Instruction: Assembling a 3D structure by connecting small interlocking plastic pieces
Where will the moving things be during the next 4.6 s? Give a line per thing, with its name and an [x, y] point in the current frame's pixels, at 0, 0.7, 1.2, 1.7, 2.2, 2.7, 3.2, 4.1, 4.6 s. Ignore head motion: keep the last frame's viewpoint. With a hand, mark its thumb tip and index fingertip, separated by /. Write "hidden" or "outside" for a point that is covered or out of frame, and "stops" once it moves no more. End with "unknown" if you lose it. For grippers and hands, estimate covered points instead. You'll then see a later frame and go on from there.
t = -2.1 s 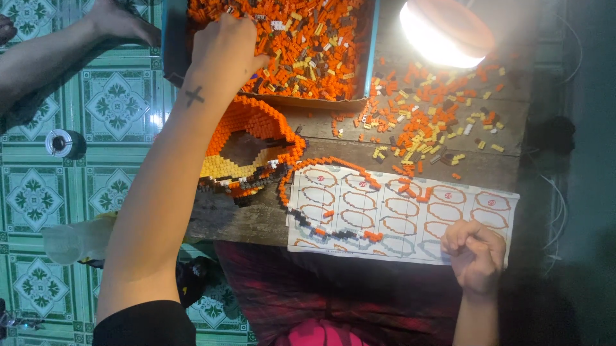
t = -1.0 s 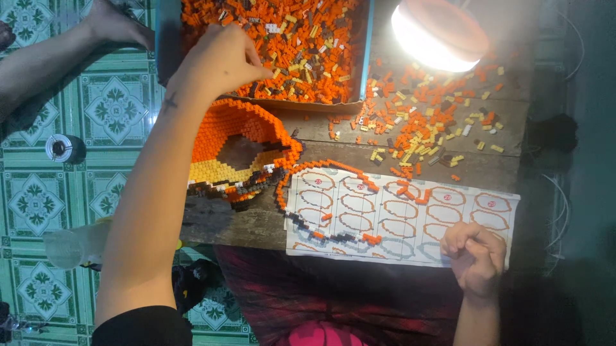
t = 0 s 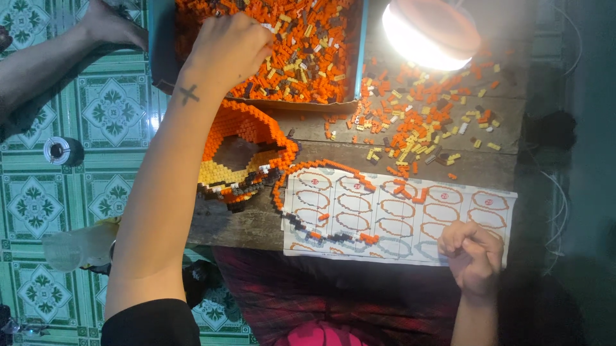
handful of orange bricks: [240, 41] [248, 40] [259, 44] [269, 48] [336, 111] [405, 175] stops
small orange brick: hidden hidden hidden hidden hidden hidden [454, 223] [376, 244] [390, 225]
left hand: [267, 45]/[258, 50] [269, 9]/[269, 32] [268, 58]/[269, 56] [285, 60]/[280, 47] [400, 130]/[399, 126] [379, 175]/[385, 168] [327, 230]/[326, 219] [379, 249]/[369, 239] [376, 260]/[379, 241]
right hand: [461, 242]/[456, 249] [462, 242]/[457, 250] [462, 242]/[457, 251] [461, 242]/[457, 250] [464, 240]/[459, 246] [462, 237]/[461, 240] [456, 238]/[440, 226] [378, 246]/[376, 236] [392, 223]/[393, 222]

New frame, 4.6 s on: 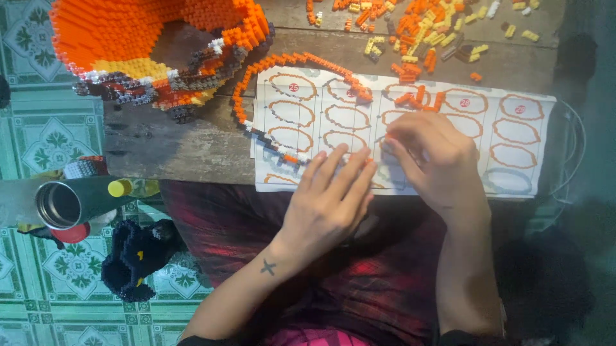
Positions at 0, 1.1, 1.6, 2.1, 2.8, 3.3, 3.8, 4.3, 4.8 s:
small orange brick: [389, 140] hidden [390, 153] [391, 154] [388, 150] [389, 154] [381, 160] [374, 166] [372, 165]
left hand: [370, 188]/[373, 164] [359, 203]/[370, 183] [284, 164]/[275, 142] [286, 159]/[278, 141] [286, 190]/[287, 178] [364, 211]/[373, 187] [358, 204]/[360, 169] [362, 201]/[357, 165] [364, 202]/[358, 165]
right hand: [391, 138]/[393, 135] [390, 147]/[393, 146] [394, 146]/[392, 146] [390, 148]/[393, 152] [395, 150]/[389, 152] [387, 156]/[390, 152] [387, 153]/[389, 154] [372, 163]/[372, 166] [371, 160]/[371, 166]

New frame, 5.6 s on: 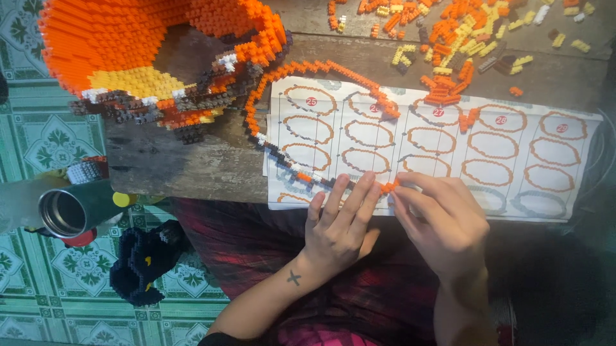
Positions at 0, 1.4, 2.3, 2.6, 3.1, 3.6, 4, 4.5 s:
small orange brick: hidden hidden [438, 59] hidden hidden hidden [398, 178] hidden
left hand: [380, 221]/[380, 186] [381, 213]/[397, 190] [367, 216]/[397, 189] [370, 220]/[390, 192] [371, 218]/[388, 191] [371, 216]/[389, 189] [380, 216]/[390, 190] [378, 213]/[389, 191]
right hand: [397, 183]/[392, 192] [445, 107]/[447, 80] [439, 68]/[450, 66] [423, 163]/[421, 157] [434, 183]/[426, 174] [430, 178]/[419, 170] [417, 194]/[405, 180] [413, 190]/[399, 178]

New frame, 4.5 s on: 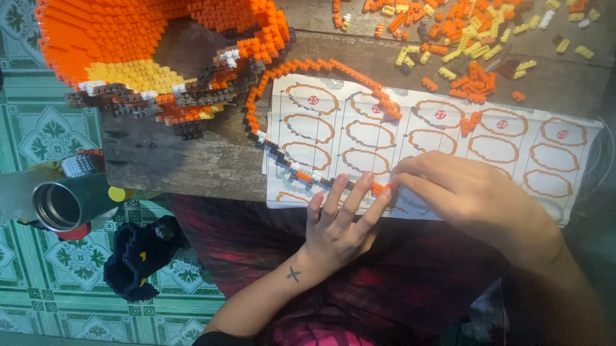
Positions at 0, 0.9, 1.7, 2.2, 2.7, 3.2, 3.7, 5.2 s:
curved orange, black and white brick chain: [255, 92] [255, 92] [255, 92] [255, 92] [255, 92] [258, 98] [328, 84] [337, 48]
small orange brick: [395, 183] [395, 183] [395, 183] [395, 183] [395, 183] [395, 183] [326, 244] [332, 220]
small orange brick: hidden hidden [390, 182] [397, 175] [397, 175] [397, 175] [331, 238] [338, 216]
left hand: [376, 213]/[388, 191] [377, 214]/[389, 191] [381, 213]/[389, 190] [374, 220]/[389, 190] [270, 173]/[263, 146] [268, 134]/[251, 112] [300, 111]/[304, 100] [311, 174]/[314, 141]
right hand: [413, 191]/[399, 179] [411, 201]/[394, 183] [412, 207]/[403, 195] [458, 179]/[449, 167] [455, 132]/[460, 124] [462, 138]/[463, 131] stops

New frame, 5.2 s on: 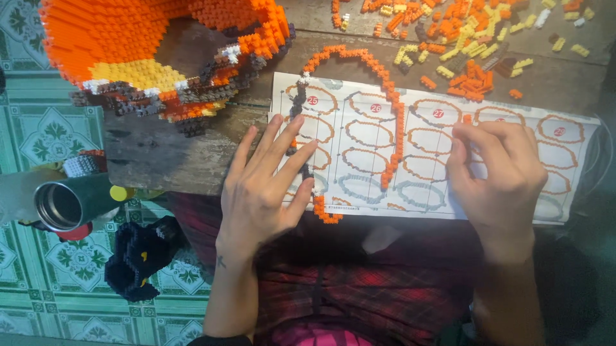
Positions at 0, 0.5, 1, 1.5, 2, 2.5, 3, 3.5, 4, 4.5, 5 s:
curved orange, black and white brick chain: [337, 50] [340, 52] [339, 52] [341, 28] stops
small orange brick: [333, 220] [333, 221] [331, 224] [326, 201] stops
small orange brick: [339, 216] [339, 217] [337, 220] [332, 196] [329, 192] stops
small orange brick: hidden hidden hidden hidden [366, 189] [335, 190] [333, 192] [334, 192] [339, 189] stops
small orange brick: [468, 119] [468, 119] [468, 119] [468, 119] [468, 119] [468, 119] [468, 119] [468, 119] [460, 115] [418, 153] [350, 184]
left hand: [312, 174]/[315, 142] [336, 233]/[319, 186] [334, 229]/[316, 188] [329, 199]/[311, 170] [329, 196]/[311, 169] stops
right hand: [463, 137]/[458, 133] [462, 136]/[458, 134] [464, 137]/[458, 133] [459, 140]/[457, 136] [377, 205]/[371, 192] [344, 196]/[341, 193] [344, 195]/[338, 193] [358, 200]/[345, 189] [463, 122]/[461, 121] [426, 158]/[424, 161] [360, 193]/[356, 188]

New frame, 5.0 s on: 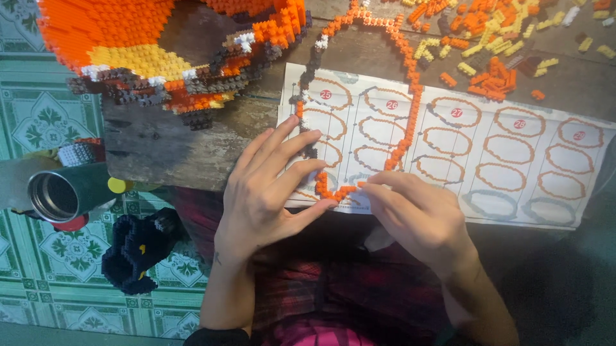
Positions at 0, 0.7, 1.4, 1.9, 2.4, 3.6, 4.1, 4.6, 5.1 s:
left hand: [338, 194]/[321, 167] [338, 196]/[321, 168] [338, 194]/[321, 166] [338, 194]/[320, 167] [337, 193]/[320, 167] [338, 197]/[321, 169] [336, 197]/[322, 168] [336, 203]/[321, 162] [313, 185]/[306, 177]
right hand: [371, 194]/[368, 189] [368, 194]/[359, 189] [369, 191]/[356, 188] [367, 193]/[355, 186] [367, 193]/[356, 186] [476, 107]/[479, 93] [477, 95]/[482, 86] [485, 105]/[484, 107] [446, 157]/[447, 161]

